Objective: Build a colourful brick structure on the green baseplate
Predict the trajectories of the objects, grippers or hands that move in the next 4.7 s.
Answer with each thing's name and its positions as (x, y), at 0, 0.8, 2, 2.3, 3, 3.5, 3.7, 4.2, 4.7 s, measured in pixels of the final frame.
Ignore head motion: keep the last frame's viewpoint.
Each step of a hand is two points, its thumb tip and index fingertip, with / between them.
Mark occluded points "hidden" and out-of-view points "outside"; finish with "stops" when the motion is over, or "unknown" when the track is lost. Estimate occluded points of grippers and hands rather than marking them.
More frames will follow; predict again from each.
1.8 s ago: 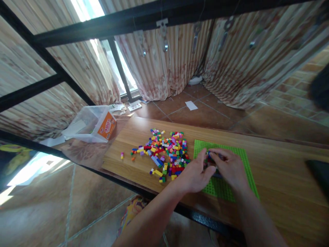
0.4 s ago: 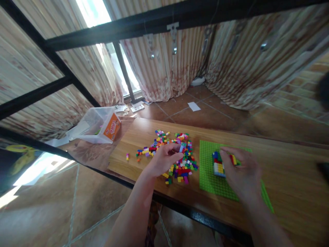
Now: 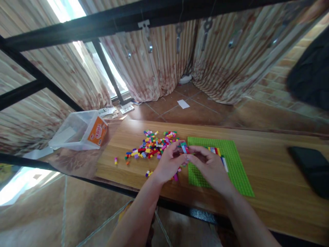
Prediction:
long red brick: hidden (192, 158) (213, 158) (209, 158) (204, 160) (204, 158) (202, 159) (189, 159) (188, 159)
long lavender brick: (184, 149) hidden (189, 155) (188, 155) (184, 157) hidden hidden hidden (174, 156)
long dark blue brick: hidden (184, 149) (190, 152) (191, 153) (189, 154) (189, 154) (188, 155) hidden hidden
small green brick: (183, 144) (184, 146) (188, 149) (193, 150) (189, 151) hidden hidden hidden hidden
small purple brick: hidden hidden (186, 160) (189, 159) (187, 162) (185, 161) (178, 153) hidden hidden
left hand: (190, 156)/(187, 144) (191, 150)/(189, 155) (190, 153)/(194, 146) (192, 151)/(193, 149) (181, 144)/(185, 153) (184, 146)/(185, 154) (175, 142)/(177, 149) (166, 143)/(168, 146) (173, 145)/(177, 144)
right hand: (187, 156)/(186, 150) (189, 162)/(185, 153) (196, 151)/(195, 153) (192, 152)/(189, 153) (188, 154)/(187, 157) (188, 154)/(190, 158) (187, 154)/(188, 156) (178, 156)/(180, 153) (175, 154)/(175, 154)

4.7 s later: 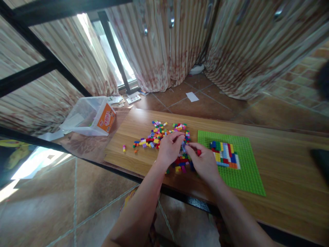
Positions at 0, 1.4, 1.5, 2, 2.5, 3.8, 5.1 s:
long red brick: (198, 152) (247, 145) (248, 147) (242, 153) (239, 155) (242, 157) (237, 154)
long lavender brick: (183, 148) (207, 154) (211, 155) (214, 150) (212, 149) (211, 149) hidden
left hand: (184, 136)/(187, 136) (212, 145)/(209, 145) (216, 148)/(213, 146) (220, 156)/(218, 149) (218, 153)/(217, 147) (218, 152)/(217, 148) (217, 152)/(214, 147)
right hand: (185, 146)/(184, 146) (247, 147)/(246, 144) (247, 150)/(245, 146) (244, 158)/(241, 157) (243, 159)/(238, 157) (241, 160)/(233, 160) (237, 157)/(235, 157)

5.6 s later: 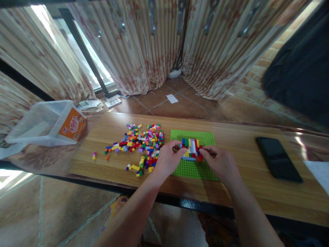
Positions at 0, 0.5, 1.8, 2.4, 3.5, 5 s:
long lavender brick: hidden hidden (184, 147) (192, 156) (204, 152) (203, 153)
left hand: (185, 149)/(184, 146) (185, 149)/(185, 146) (186, 149)/(187, 145) (195, 153)/(191, 153) (188, 150)/(190, 151) (170, 139)/(172, 137)
right hand: (200, 150)/(200, 151) (201, 149)/(200, 150) (209, 145)/(208, 150) (190, 158)/(188, 157) (204, 152)/(202, 156) (212, 144)/(210, 149)

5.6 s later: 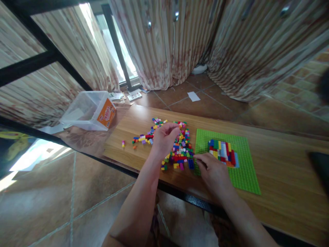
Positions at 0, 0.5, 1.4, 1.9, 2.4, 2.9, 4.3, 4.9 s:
long dark blue brick: (191, 164) (191, 164) (191, 164) (191, 164) (191, 164) (191, 164) (188, 163) (196, 155)
small dark green brick: (192, 154) (206, 152) (236, 148) (235, 150) stops
left hand: (180, 129)/(181, 128) (179, 131)/(181, 130) (183, 134)/(186, 134) (186, 135)/(188, 135) (185, 136)/(188, 135) (185, 136)/(188, 136) (181, 134)/(185, 136) (187, 138)/(190, 137)
right hand: (198, 159)/(192, 158) (191, 156)/(188, 157) (237, 147)/(233, 144) (237, 151)/(233, 149) (235, 151)/(232, 148) (235, 150)/(234, 148) (192, 163)/(190, 160) (198, 158)/(193, 153)

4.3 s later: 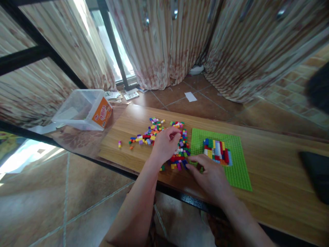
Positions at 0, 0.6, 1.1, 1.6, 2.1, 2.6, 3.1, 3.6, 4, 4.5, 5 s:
long dark blue brick: (185, 164) (193, 155) (194, 155) (210, 154) (219, 156) stops
left hand: (179, 135)/(182, 136) (185, 138)/(188, 137) (194, 151)/(195, 152) (200, 153)/(203, 156) (211, 159)/(215, 155) (216, 158)/(215, 156) (215, 159)/(214, 157) (216, 155)/(215, 158) (216, 154)/(214, 158) (199, 136)/(200, 143) (175, 124)/(177, 132)
right hand: (189, 164)/(188, 161) (195, 159)/(190, 154) (194, 157)/(192, 152) (215, 157)/(210, 153) (223, 158)/(220, 155) (232, 154)/(230, 152) (220, 154)/(224, 153) (221, 154)/(224, 154) (220, 155)/(224, 153) (257, 146)/(251, 147) (185, 171)/(182, 168)

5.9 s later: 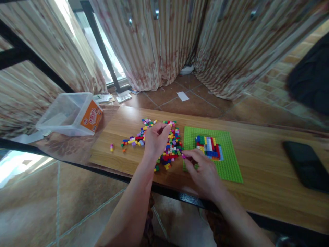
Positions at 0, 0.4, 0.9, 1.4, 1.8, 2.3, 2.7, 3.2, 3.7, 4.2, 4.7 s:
magenta brick: (184, 156) (225, 143) (220, 147) hidden hidden hidden hidden hidden hidden hidden hidden
left hand: (170, 126)/(172, 131) (174, 127)/(176, 133) (174, 128)/(176, 133) (173, 128)/(175, 134) (173, 128)/(175, 135) (174, 128)/(175, 134) (174, 128)/(175, 135) (174, 128)/(176, 134) (175, 129)/(176, 136) (177, 131)/(178, 138) (178, 132)/(181, 138)
right hand: (187, 159)/(181, 155) (221, 146)/(222, 144) (220, 146)/(220, 146) (217, 148)/(217, 147) stops

